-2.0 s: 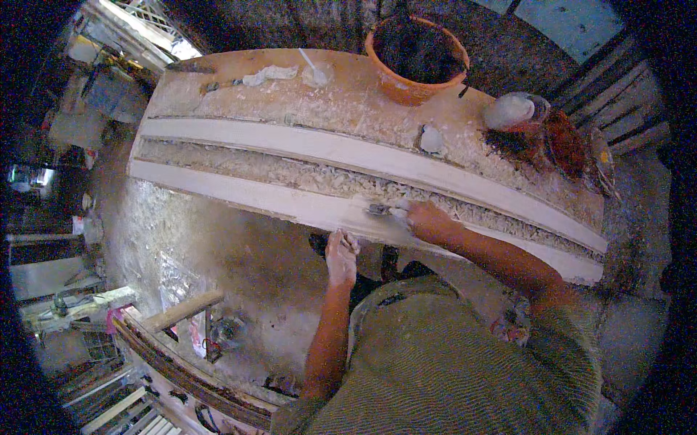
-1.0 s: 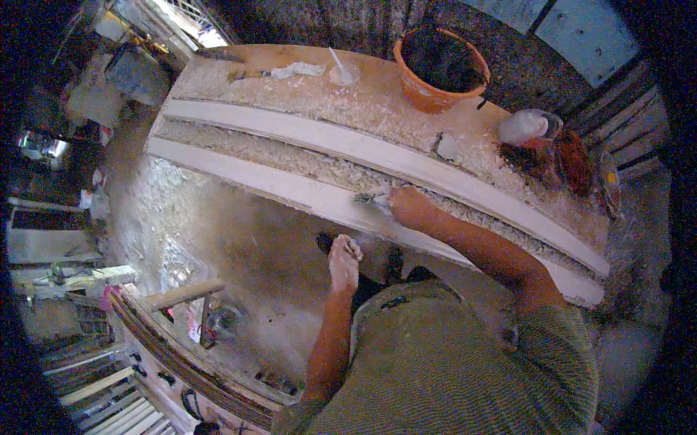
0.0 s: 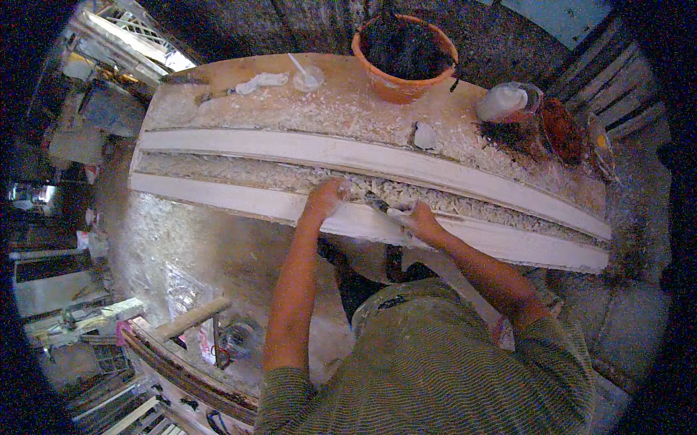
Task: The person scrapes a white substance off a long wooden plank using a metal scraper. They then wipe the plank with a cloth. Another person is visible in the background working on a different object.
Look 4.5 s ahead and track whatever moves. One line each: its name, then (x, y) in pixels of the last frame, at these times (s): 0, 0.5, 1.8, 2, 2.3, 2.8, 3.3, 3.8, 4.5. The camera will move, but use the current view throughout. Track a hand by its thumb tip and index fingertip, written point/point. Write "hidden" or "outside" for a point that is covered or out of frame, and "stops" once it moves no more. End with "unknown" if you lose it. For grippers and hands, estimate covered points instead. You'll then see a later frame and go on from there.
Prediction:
small metal scraper: (380, 203) (362, 207) (377, 183) (388, 174) (340, 227) (297, 220) (207, 202) (220, 198) (158, 191)
lump of white plaster scrapings: (343, 191) (296, 213) (347, 241) (353, 247) (350, 248) (284, 248) (224, 248) (181, 282) (155, 272)
left hand: (346, 192)/(341, 181) (276, 206)/(283, 203) (336, 237)/(344, 231) (341, 237)/(350, 236) (338, 231)/(348, 230) (268, 242)/(276, 241) (213, 242)/(220, 242) (172, 280)/(175, 283) (149, 270)/(149, 273)
right hand: (389, 215)/(392, 209) (379, 216)/(375, 211) (387, 203)/(399, 192) (393, 206)/(405, 191) (353, 244)/(361, 233) (313, 234)/(313, 220) (219, 206)/(222, 200) (221, 205)/(231, 204) (159, 194)/(164, 192)

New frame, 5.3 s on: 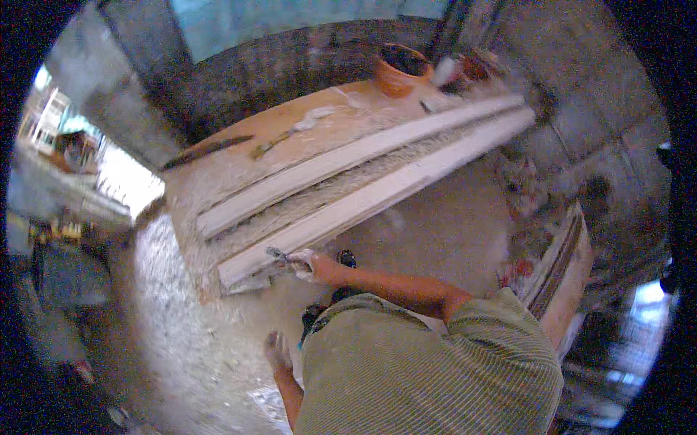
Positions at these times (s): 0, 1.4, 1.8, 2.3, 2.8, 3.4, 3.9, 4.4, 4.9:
small metal scraper: (281, 257) (415, 182) (431, 176) (431, 172) (384, 204) (448, 170) (427, 179) (461, 157) (460, 158)
lump of white plaster scrapings: hidden (422, 190) (427, 191) (441, 181) (451, 179) (450, 191) (452, 184) (456, 173) (471, 167)
left hand: (266, 342)/(271, 332) (408, 189)/(403, 185) (425, 185)/(422, 183) (428, 180)/(421, 176) (384, 210)/(379, 200) (439, 175)/(438, 169) (423, 185)/(422, 176) (459, 163)/(454, 160) (462, 163)/(453, 162)
right hand: (298, 275)/(292, 258) (431, 187)/(425, 181) (435, 187)/(431, 181) (449, 180)/(444, 175) (458, 176)/(454, 173) (456, 188)/(452, 184) (459, 180)/(454, 176) (464, 171)/(457, 165) (476, 165)/(471, 162)

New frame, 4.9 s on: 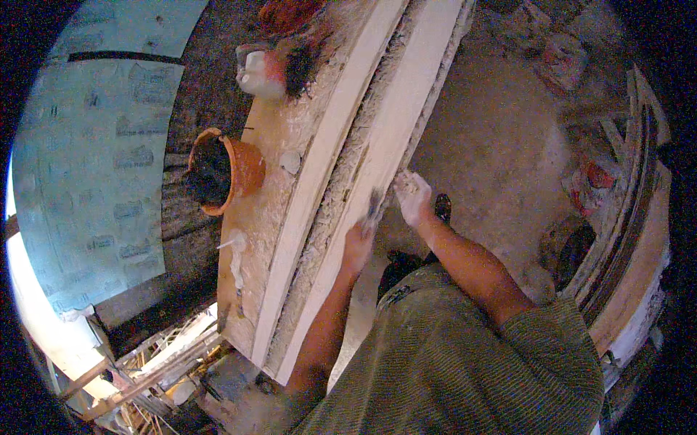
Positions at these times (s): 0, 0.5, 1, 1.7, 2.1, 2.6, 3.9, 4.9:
small metal scraper: (374, 207) (351, 269) (401, 162) (394, 178) (389, 172) (391, 173) (387, 191) (348, 230)
lump of white plaster scrapings: (407, 186) (419, 160) (427, 177) (424, 176) (429, 148) (439, 126) (461, 93) (458, 136)
left hand: (373, 225)/(369, 219) (352, 284)/(345, 273) (391, 180)/(387, 167) (390, 197)/(383, 183) (390, 190)/(390, 185) (396, 187)/(392, 181) (387, 209)/(377, 198) (354, 251)/(349, 240)
right hand: (415, 175)/(406, 171) (429, 151)/(419, 146) (434, 167)/(426, 162) (431, 164)/(422, 159) (435, 138)/(427, 133) (445, 116)/(433, 112) (466, 80)/(453, 77) (462, 121)/(455, 122)

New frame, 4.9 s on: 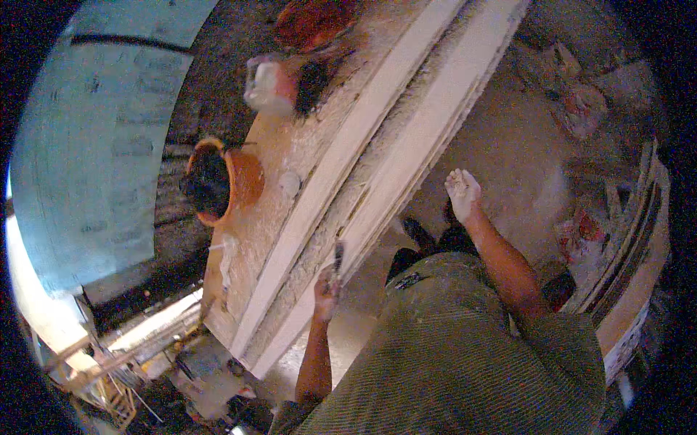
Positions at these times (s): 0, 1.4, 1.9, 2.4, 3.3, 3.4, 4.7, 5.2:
small metal scraper: (338, 259) (351, 213) (358, 216) (361, 209) (451, 48) (452, 46) (447, 49) (439, 132)
lump of white plaster scrapings: (460, 186) (433, 208) (443, 191) (455, 167) (479, 139) (481, 138) (480, 99) (492, 94)
left hand: (340, 280)/(337, 268) (348, 232)/(339, 219) (347, 238)/(343, 222) (351, 231)/(349, 213) (435, 69)/(426, 63) (439, 63)/(430, 56) (450, 60)/(446, 62) (440, 148)/(434, 145)
right hand: (466, 172)/(459, 171) (436, 193)/(431, 196) (448, 177)/(441, 176) (458, 151)/(452, 152) (484, 128)/(476, 127) (487, 125)/(478, 125) (486, 89)/(476, 87) (492, 85)/(482, 84)

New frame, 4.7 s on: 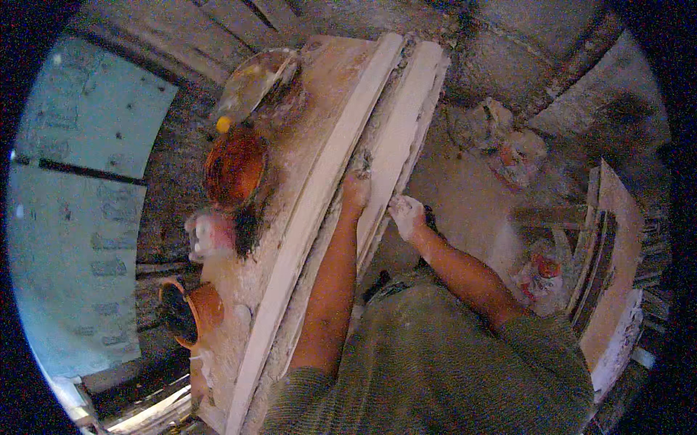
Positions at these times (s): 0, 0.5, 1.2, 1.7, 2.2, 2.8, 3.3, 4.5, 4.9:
small metal scraper: (363, 163) (363, 255) (376, 216) (395, 166) (378, 206) (347, 320) (367, 282) (375, 261) (407, 173)
lump of white plaster scrapings: (402, 208) (413, 200) (419, 181) (430, 149) (437, 157) hidden hidden hidden hidden
left hand: (366, 176)/(364, 176) (363, 274)/(359, 269) (383, 226)/(381, 223) (405, 175)/(398, 178) (378, 224)/(373, 218) (345, 344)/(339, 334) (364, 305)/(356, 296) (378, 276)/(371, 267) (410, 186)/(404, 186)
right hand: (407, 196)/(397, 195) (412, 191)/(403, 190) (427, 171)/(417, 164) (437, 139)/(427, 133) (444, 140)/(435, 136) (486, 153)/(475, 152) (429, 208)/(418, 211) (409, 223)/(399, 228) (426, 182)/(417, 184)

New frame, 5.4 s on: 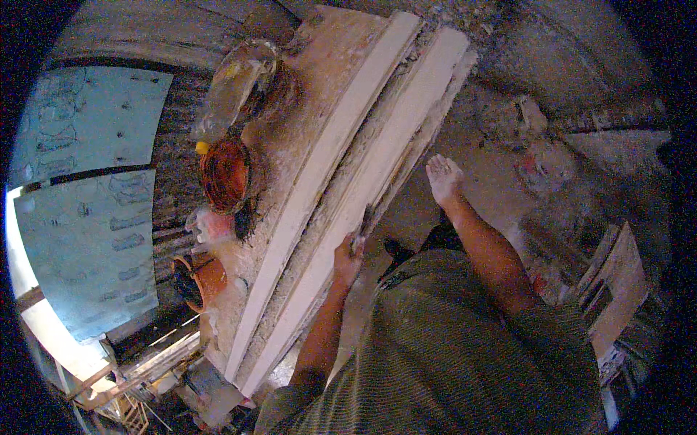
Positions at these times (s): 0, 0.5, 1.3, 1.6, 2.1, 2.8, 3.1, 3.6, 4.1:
small metal scraper: (364, 223) (385, 185) (342, 215) (336, 233) (373, 163) (411, 69) (345, 191) (428, 49) (403, 153)
left hand: (364, 240)/(361, 230) (383, 203)/(376, 192) (335, 242)/(329, 223) (331, 257)/(326, 241) (367, 181)/(365, 168) (409, 84)/(403, 82) (349, 206)/(347, 203) (425, 71)/(421, 73) (402, 175)/(400, 168)
right hand: (450, 159)/(440, 154) (446, 157)/(437, 157) (450, 159)/(444, 159) (447, 179)/(441, 177) (449, 154)/(440, 152) (505, 101)/(497, 99) (496, 106)/(489, 105) (486, 102)/(477, 100) (462, 130)/(455, 131)

